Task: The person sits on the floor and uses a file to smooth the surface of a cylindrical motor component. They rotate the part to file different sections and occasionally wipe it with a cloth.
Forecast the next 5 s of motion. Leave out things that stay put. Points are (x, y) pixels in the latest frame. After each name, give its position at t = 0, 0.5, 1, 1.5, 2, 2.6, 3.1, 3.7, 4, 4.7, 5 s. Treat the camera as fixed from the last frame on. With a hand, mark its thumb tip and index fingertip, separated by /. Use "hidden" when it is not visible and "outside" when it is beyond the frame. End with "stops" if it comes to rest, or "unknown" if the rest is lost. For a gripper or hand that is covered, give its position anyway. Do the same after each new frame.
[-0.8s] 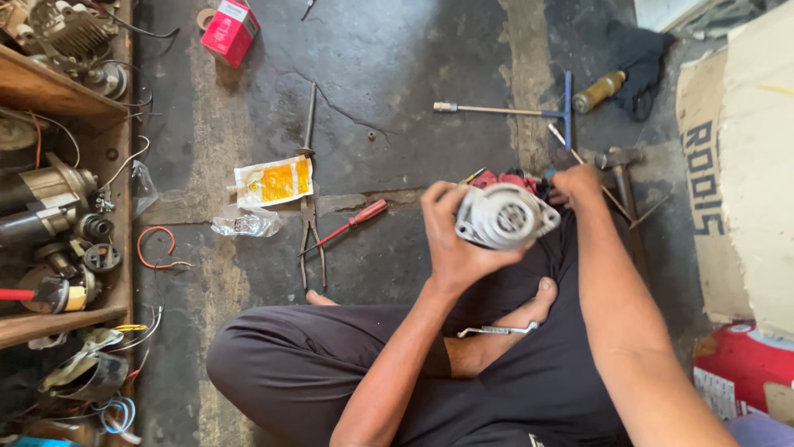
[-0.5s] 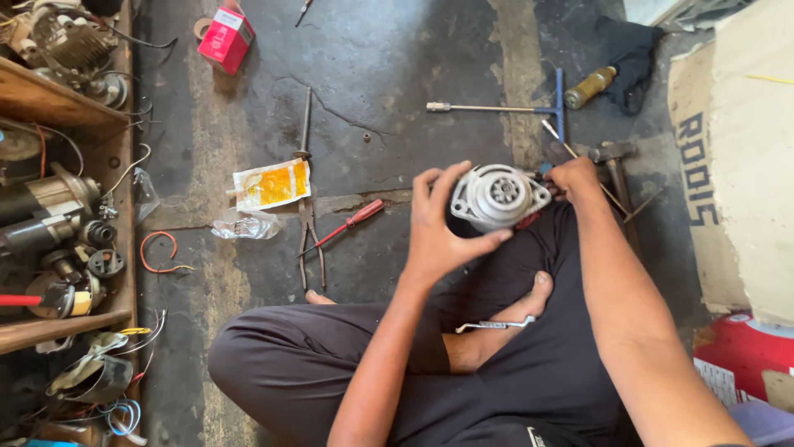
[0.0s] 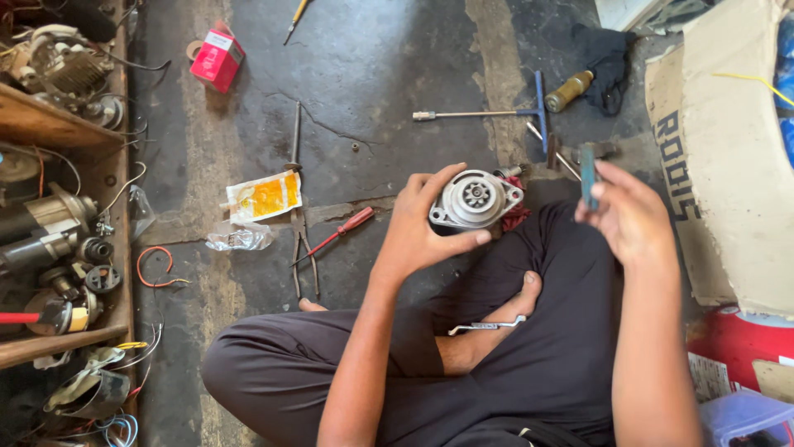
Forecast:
flat blue file blade: (588, 176) (528, 198) (511, 201) (503, 185) (511, 197) (526, 214) (507, 193) (514, 202) (533, 226) (507, 185) (511, 208)
left hand: (480, 239)/(454, 171) (499, 239)/(471, 168) (494, 234)/(471, 172) (494, 236)/(472, 176) (496, 238)/(474, 177) (496, 235)/(472, 175) stops
right hand: (598, 190)/(594, 169) (531, 232)/(534, 191) (518, 229)/(519, 193) (519, 222)/(517, 188) (528, 232)/(526, 200) (536, 240)/(530, 203) (534, 232)/(525, 197) (525, 231)/(518, 195) (535, 256)/(537, 222) (512, 229)/(514, 200) (511, 234)/(516, 204)

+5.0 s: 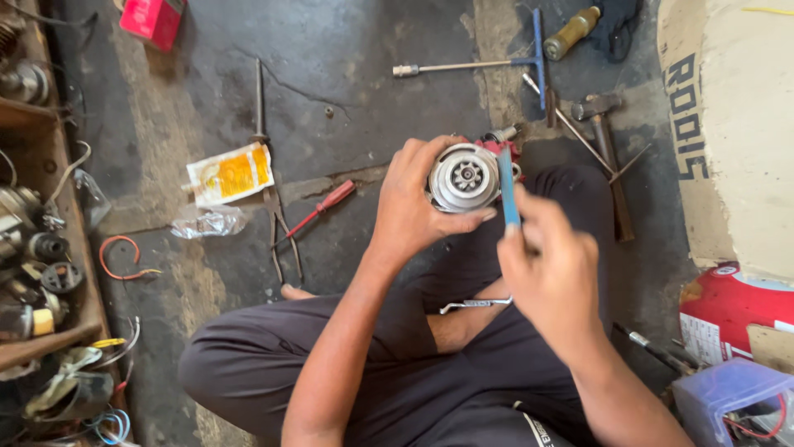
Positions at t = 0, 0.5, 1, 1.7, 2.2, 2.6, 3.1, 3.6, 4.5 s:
flat blue file blade: (509, 187) (511, 158) (509, 179) (510, 166) (507, 206) (508, 205) (507, 159) (509, 143) (512, 179)
right hand: (510, 217)/(514, 182) (516, 214)/(523, 183) (517, 209)/(519, 172) (521, 208)/(523, 173) (513, 226)/(514, 191) (515, 231)/(517, 194) (516, 202)/(516, 168) (519, 187)/(519, 154) (529, 207)/(519, 174)

